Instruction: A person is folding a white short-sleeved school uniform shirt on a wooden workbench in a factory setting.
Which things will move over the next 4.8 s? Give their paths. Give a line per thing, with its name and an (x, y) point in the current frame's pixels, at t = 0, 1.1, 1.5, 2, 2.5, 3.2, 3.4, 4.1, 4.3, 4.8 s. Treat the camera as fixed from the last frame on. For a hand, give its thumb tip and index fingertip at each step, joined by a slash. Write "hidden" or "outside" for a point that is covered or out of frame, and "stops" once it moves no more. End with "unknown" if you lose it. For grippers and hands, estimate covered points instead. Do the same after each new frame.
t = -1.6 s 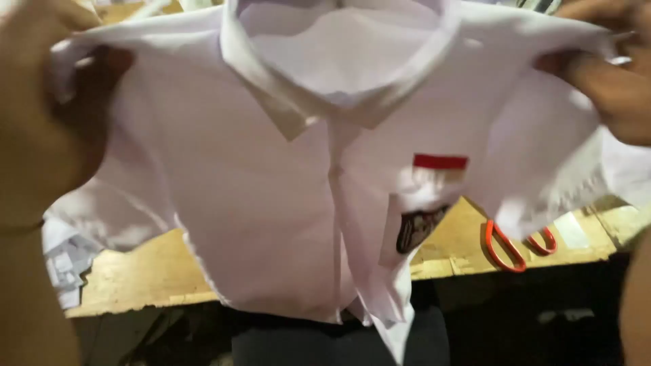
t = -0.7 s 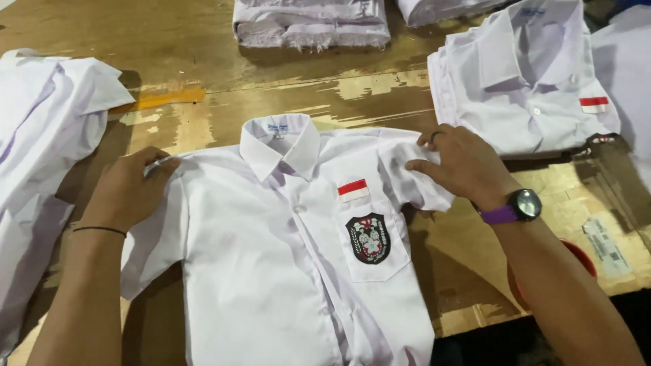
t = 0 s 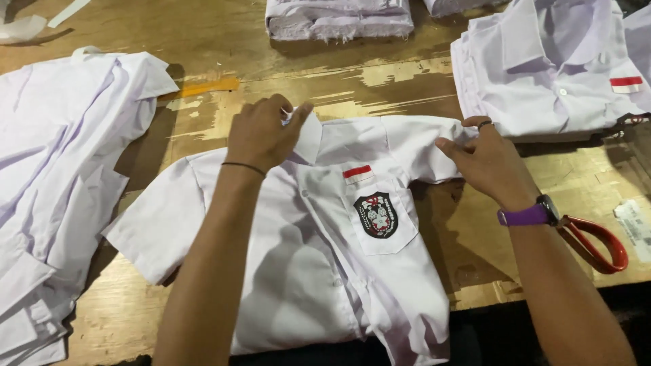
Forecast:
white short-sleeved uniform shirt: (320, 234) (316, 237) (321, 237) (326, 239) (326, 239) (329, 238) (327, 237) (329, 226) (326, 226) (332, 224)
left hand: (309, 104)/(290, 119) (308, 99)/(314, 85) (311, 109)/(313, 86) (319, 93)/(321, 89) (325, 90)/(326, 68) (230, 132)/(229, 123) (238, 152)/(232, 146) (210, 145)/(186, 171) (198, 136)/(168, 169) (175, 141)/(162, 162)
right hand: (438, 139)/(466, 167) (489, 151)/(479, 113) (513, 137)/(511, 125) (511, 144)/(508, 138) (507, 156)/(504, 152) (504, 148)/(506, 140) (391, 124)/(384, 116) (279, 110)/(302, 120) (279, 104)/(304, 115) (284, 98)/(310, 113)

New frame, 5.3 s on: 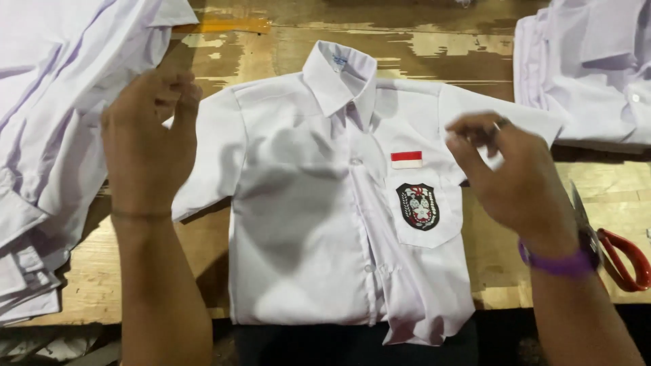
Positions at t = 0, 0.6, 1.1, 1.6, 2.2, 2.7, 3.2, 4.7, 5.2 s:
white short-sleeved uniform shirt: (354, 208) (354, 212) (356, 214) (348, 207) (349, 208) (354, 193) (340, 190) (350, 200) (349, 192)
left hand: (189, 88)/(191, 85) (376, 355)/(354, 316) (364, 359)/(366, 364) outside (350, 341)/(342, 317) unknown
right hand: (453, 141)/(451, 134) (528, 174)/(544, 167) (561, 150)/(563, 160) (497, 220)/(505, 202) (357, 107)/(352, 94) (360, 86)/(358, 67) (529, 289)/(529, 262) (348, 102)/(362, 80) (348, 87)/(360, 77)

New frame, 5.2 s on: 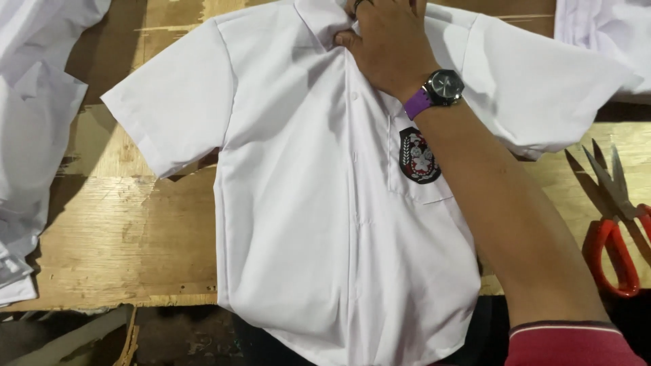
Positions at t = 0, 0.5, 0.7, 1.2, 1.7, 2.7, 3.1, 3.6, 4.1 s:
white short-sleeved uniform shirt: (346, 163) (346, 168) (349, 171) (352, 172) (349, 132) (347, 144) (340, 147) (339, 142) (338, 133)
right hand: (339, 37)/(353, 22) (622, 114)/(625, 119) (599, 115)/(600, 129) (591, 99)/(557, 91) (584, 15)/(604, 18) (478, 322)/(449, 274) (451, 333)/(436, 288) (389, 359)/(380, 308) (507, 328)/(507, 306)

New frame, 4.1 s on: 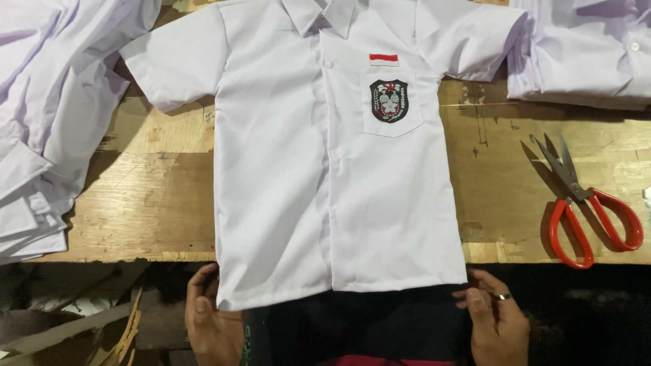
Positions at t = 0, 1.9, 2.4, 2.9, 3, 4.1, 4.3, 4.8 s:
white short-sleeved uniform shirt: (331, 124) (337, 142) (338, 140) (338, 143) (329, 148) (330, 141) (338, 138) (343, 136)
left hand: (206, 297)/(213, 267) (325, 23)/(312, 21) (319, 6)/(318, 2) (335, 34)/outside (342, 67)/(343, 22) (401, 335)/(410, 316) (351, 328)/(349, 311) (370, 306)/(370, 300)

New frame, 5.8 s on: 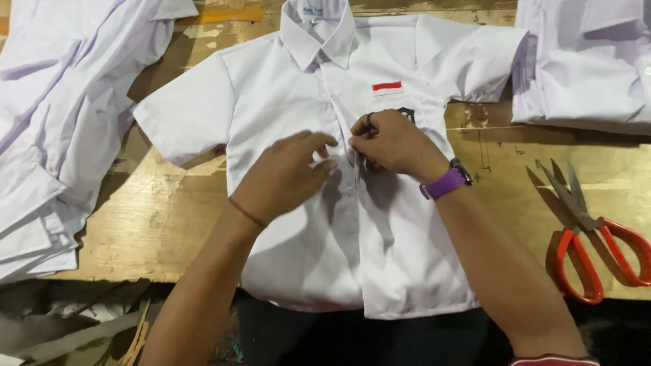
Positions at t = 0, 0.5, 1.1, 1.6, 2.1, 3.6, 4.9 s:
white short-sleeved uniform shirt: (348, 158) (349, 153) (344, 151) (343, 150) (344, 150) (336, 149) (338, 149)
left hand: (326, 176)/(335, 151) (324, 154)/(335, 141) (325, 147)/(336, 139) (328, 143)/(331, 132) (331, 155)/(335, 132) (323, 145)/(329, 131) (330, 140)/(326, 140)
right hand: (352, 143)/(353, 145) (344, 140)/(351, 144) (344, 142)/(349, 145) (346, 143)/(347, 141) (349, 145)/(346, 141) (353, 147)/(342, 144) (345, 149)/(340, 145)

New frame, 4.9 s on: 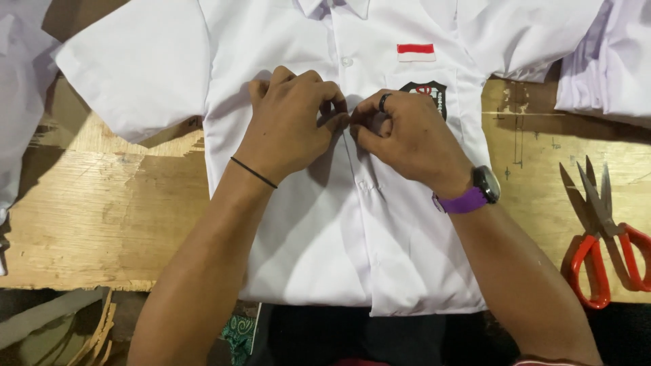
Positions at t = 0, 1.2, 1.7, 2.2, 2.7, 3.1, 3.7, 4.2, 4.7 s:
white short-sleeved uniform shirt: (354, 130) (353, 132) (352, 131) (354, 143) (359, 145) stops
left hand: (343, 117)/(339, 116) (338, 127)/(342, 106) (337, 124)/(337, 106) (335, 203)/(333, 204) (352, 199)/(363, 185) stops
right hand: (363, 132)/(357, 125) (363, 126)/(349, 119) (370, 126)/(354, 112) (375, 191)/(375, 189) (377, 197)/(379, 183) (372, 195)/(377, 183) (376, 193)/(380, 180) (386, 190)/(372, 172) (376, 199)/(375, 182)

